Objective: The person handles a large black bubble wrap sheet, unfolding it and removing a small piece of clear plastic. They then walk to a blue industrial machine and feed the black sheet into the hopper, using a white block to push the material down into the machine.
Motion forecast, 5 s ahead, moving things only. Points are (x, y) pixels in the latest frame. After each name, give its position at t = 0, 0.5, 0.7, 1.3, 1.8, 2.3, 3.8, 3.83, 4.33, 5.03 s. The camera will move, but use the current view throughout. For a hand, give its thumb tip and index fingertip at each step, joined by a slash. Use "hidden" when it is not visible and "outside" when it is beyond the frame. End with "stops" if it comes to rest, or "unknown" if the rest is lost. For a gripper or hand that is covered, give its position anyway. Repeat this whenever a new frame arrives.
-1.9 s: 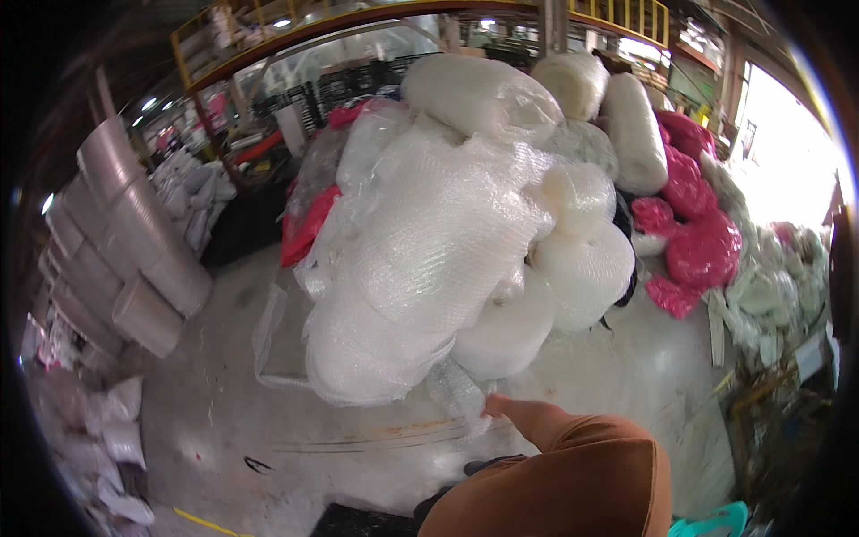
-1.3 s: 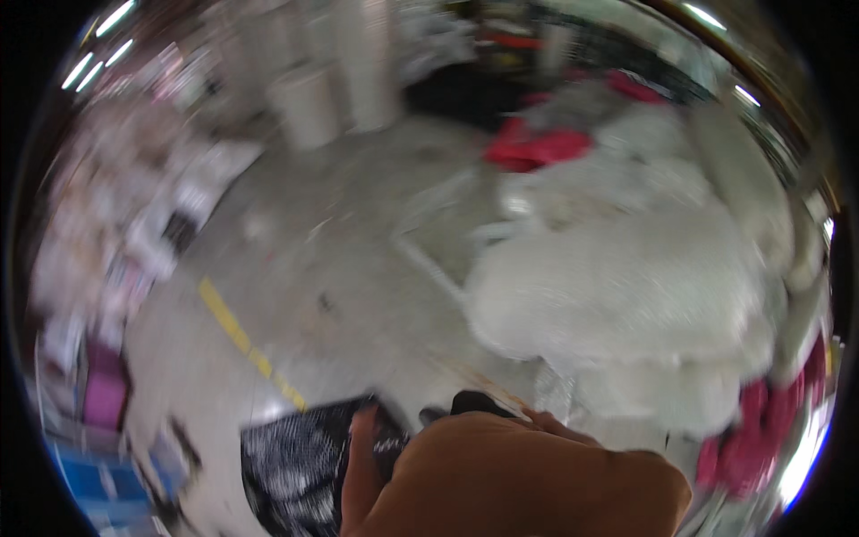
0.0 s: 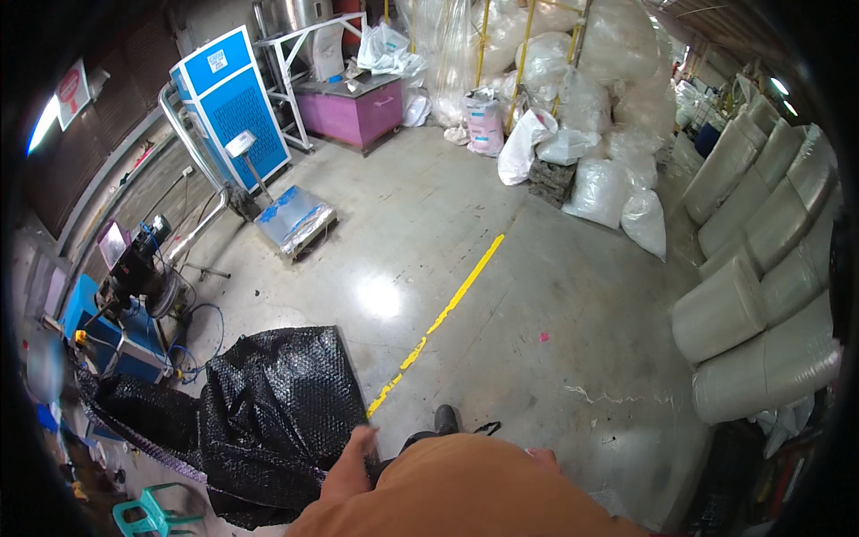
small clear plastic scrap: (559, 443) (550, 349) (545, 316) (498, 217) (484, 161) (473, 122) (468, 95) (468, 96) (489, 103) hidden
left hand: (378, 428)/(374, 437) (426, 312)/(424, 315) (407, 314)/(405, 320) (389, 262)/(390, 271) (401, 140)/(399, 147) (390, 165)/(391, 173) (396, 116)/(395, 125) (395, 114)/(395, 123) (394, 112)/(392, 122) (399, 107)/(398, 117)
right hand: (528, 448)/(528, 456) (533, 356)/(532, 362) (541, 311)/(540, 315) (493, 212)/(495, 213) (491, 198)/(495, 204) (471, 119)/(479, 125) (464, 99)/(466, 100) (465, 100)/(467, 101) (487, 103)/(491, 103) (502, 105)/(506, 105)

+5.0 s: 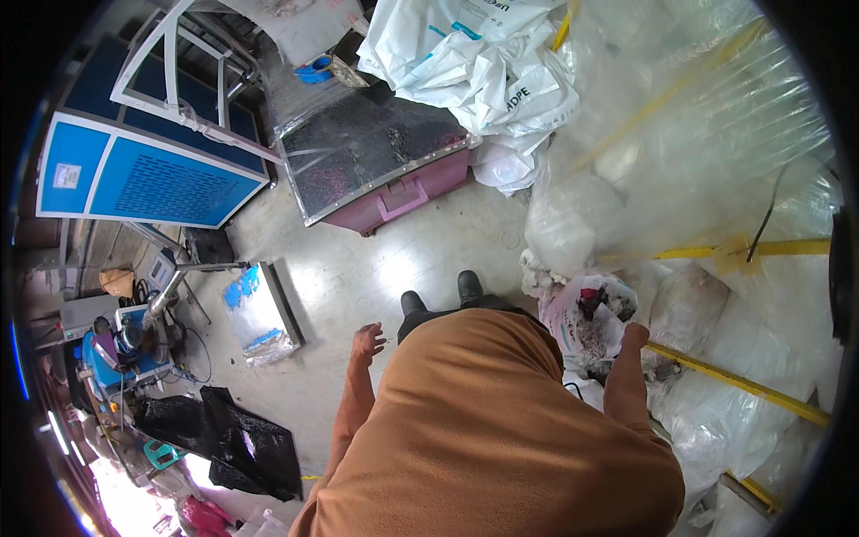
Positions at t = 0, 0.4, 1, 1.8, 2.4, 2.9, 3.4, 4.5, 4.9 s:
left hand: (379, 323)/(377, 324) (383, 332)/(383, 334) (382, 331)/(381, 333) (380, 350)/(357, 362) (367, 373)/(351, 387) (346, 405)/(342, 424) (374, 434)/(393, 450) (354, 500)/(367, 498) (338, 521)/(353, 522)
right hand: (627, 328)/(632, 332) (630, 328)/(628, 330) (606, 309)/(610, 312) (565, 295)/(560, 290) (527, 273)/(523, 273) (440, 281)/(444, 284) (322, 279)/(328, 281) (278, 416)/(277, 413) (279, 439)/(281, 439)

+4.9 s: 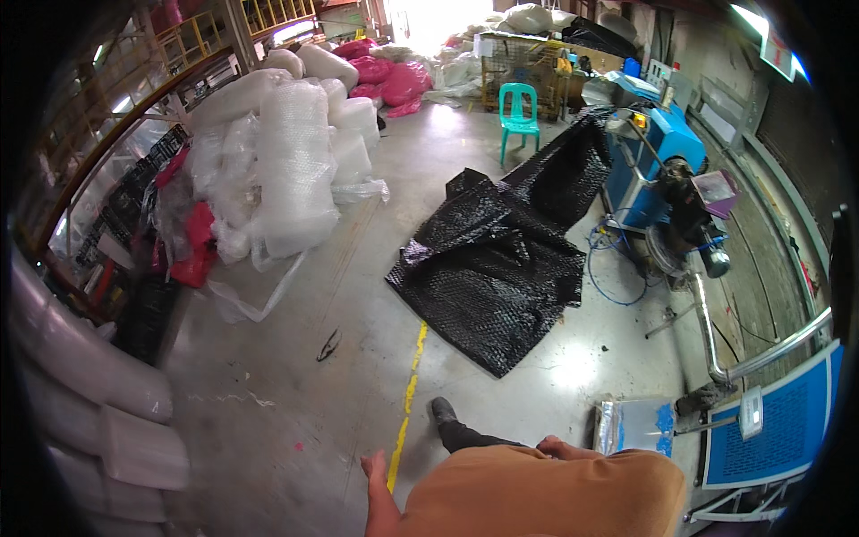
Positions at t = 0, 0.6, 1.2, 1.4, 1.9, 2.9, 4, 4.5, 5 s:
black bubble wrap sheet: (499, 255) (499, 255) (499, 255) (499, 255) (499, 255) (499, 255) (499, 255) (499, 255) (599, 135)
left hand: (379, 452)/(361, 457) (346, 423)/(344, 433) (299, 259)/(296, 265) (317, 229)/(312, 233) (328, 221)/(325, 226) (411, 135)/(411, 139) (509, 112)/(511, 115) (525, 110)/(523, 115) (577, 105)/(577, 113)
right hand: (536, 448)/(535, 451) (410, 307)/(417, 311) (428, 282)/(429, 289) (414, 265)/(422, 273) (427, 189)/(426, 194) (456, 165)/(453, 168) (546, 143)/(546, 151) (588, 145)/(594, 162) (572, 148)/(569, 153)

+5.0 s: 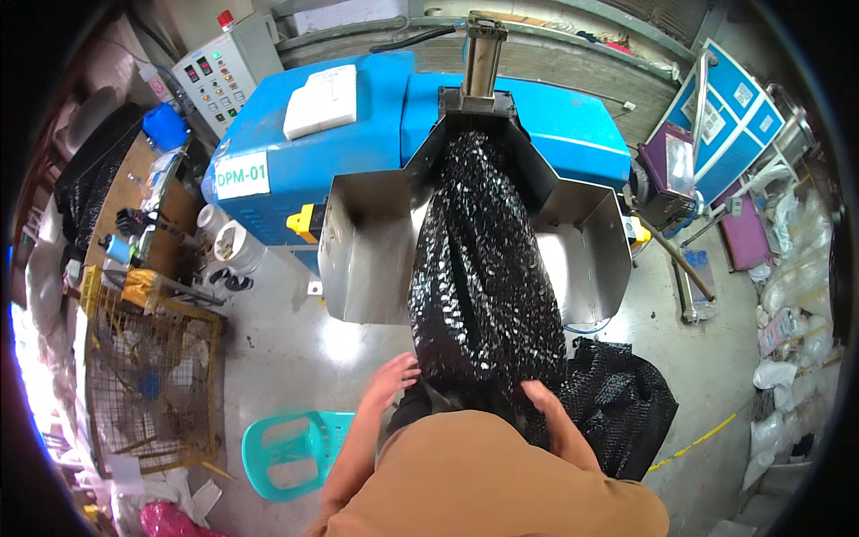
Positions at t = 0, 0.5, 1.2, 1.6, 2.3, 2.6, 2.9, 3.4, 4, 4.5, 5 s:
black bubble wrap sheet: (490, 315) (560, 285) (506, 269) (505, 277) (483, 273) (476, 272) (472, 268) (506, 238) (540, 203) (536, 196) (516, 205)
left hand: (409, 362)/(409, 357) (529, 299)/(528, 312) (446, 263)/(436, 263) (463, 219)/(419, 199) (432, 263)/(409, 238) (430, 269)/(405, 246) (436, 263)/(410, 239) (485, 253)/(467, 207) (528, 216)/(525, 183) (521, 153)/(547, 157) (491, 192)/(537, 203)
right hand: (517, 381)/(513, 384) (635, 370)/(606, 348) (498, 241)/(522, 205) (467, 281)/(471, 244) (501, 218)/(509, 221) (477, 171)/(477, 159) (485, 211)/(498, 204) (505, 219)/(510, 212) (548, 219)/(556, 196) (534, 231)/(543, 206) (522, 176)/(543, 153)

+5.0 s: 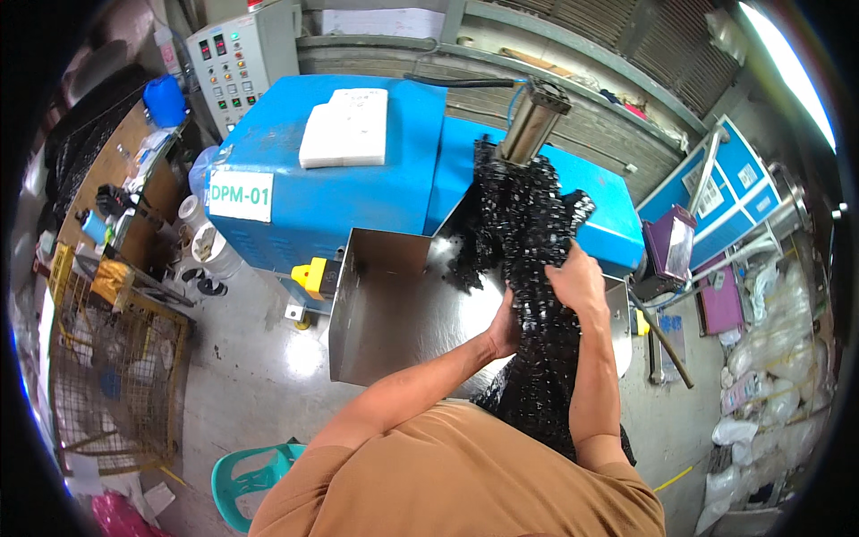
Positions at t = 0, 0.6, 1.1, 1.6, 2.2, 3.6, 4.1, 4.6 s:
black bubble wrap sheet: (540, 295) (499, 329) (485, 321) (497, 320) (507, 336) (511, 348) (505, 358) (505, 347)
white foam block: (345, 129) (345, 129) (345, 129) (357, 123) (508, 216) (540, 266) (507, 262) (399, 152)
left hand: (518, 278)/(560, 294) (482, 295)/(503, 303) (475, 283)/(473, 278) (475, 282)/(469, 279) (478, 272)/(474, 269) (482, 268)/(473, 270) (483, 301)/(479, 299) (480, 293)/(469, 294)
right hand: (553, 269)/(576, 245) (485, 266)/(491, 245) (432, 196)/(449, 174) (386, 154)/(388, 125) (530, 248)/(536, 224) (567, 316)/(576, 292) (538, 297)/(535, 275) (437, 208)/(449, 162)

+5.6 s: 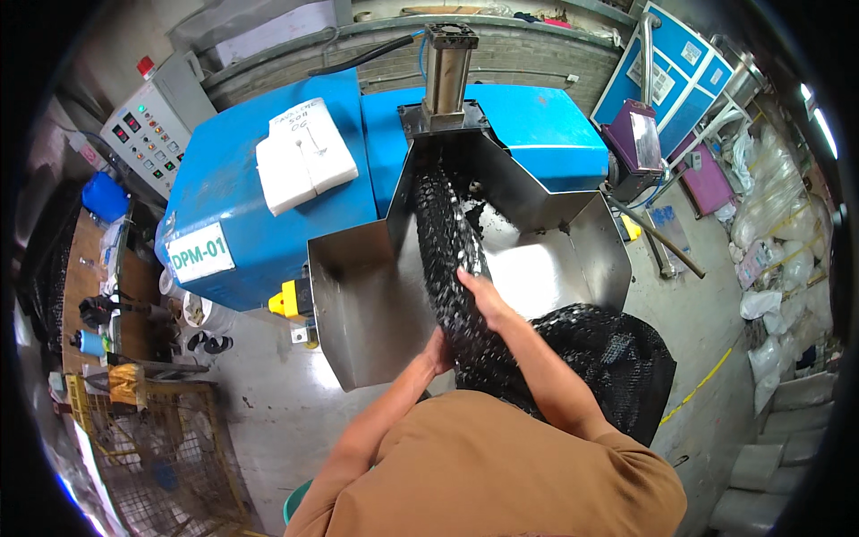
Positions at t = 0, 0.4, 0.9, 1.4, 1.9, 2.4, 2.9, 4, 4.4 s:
black bubble wrap sheet: (470, 322) (529, 286) (490, 287) (512, 268) (490, 283) (477, 294) hidden (526, 369) (539, 379)
left hand: (452, 312)/(478, 319) (458, 207)/(494, 211) (460, 316)/(475, 322) unknown
right hand: (463, 271)/(454, 282) (553, 297)/(542, 302) (515, 304)/(500, 312) (542, 216)/(531, 222) (572, 322)/(564, 332) (555, 343)/(544, 354) unknown

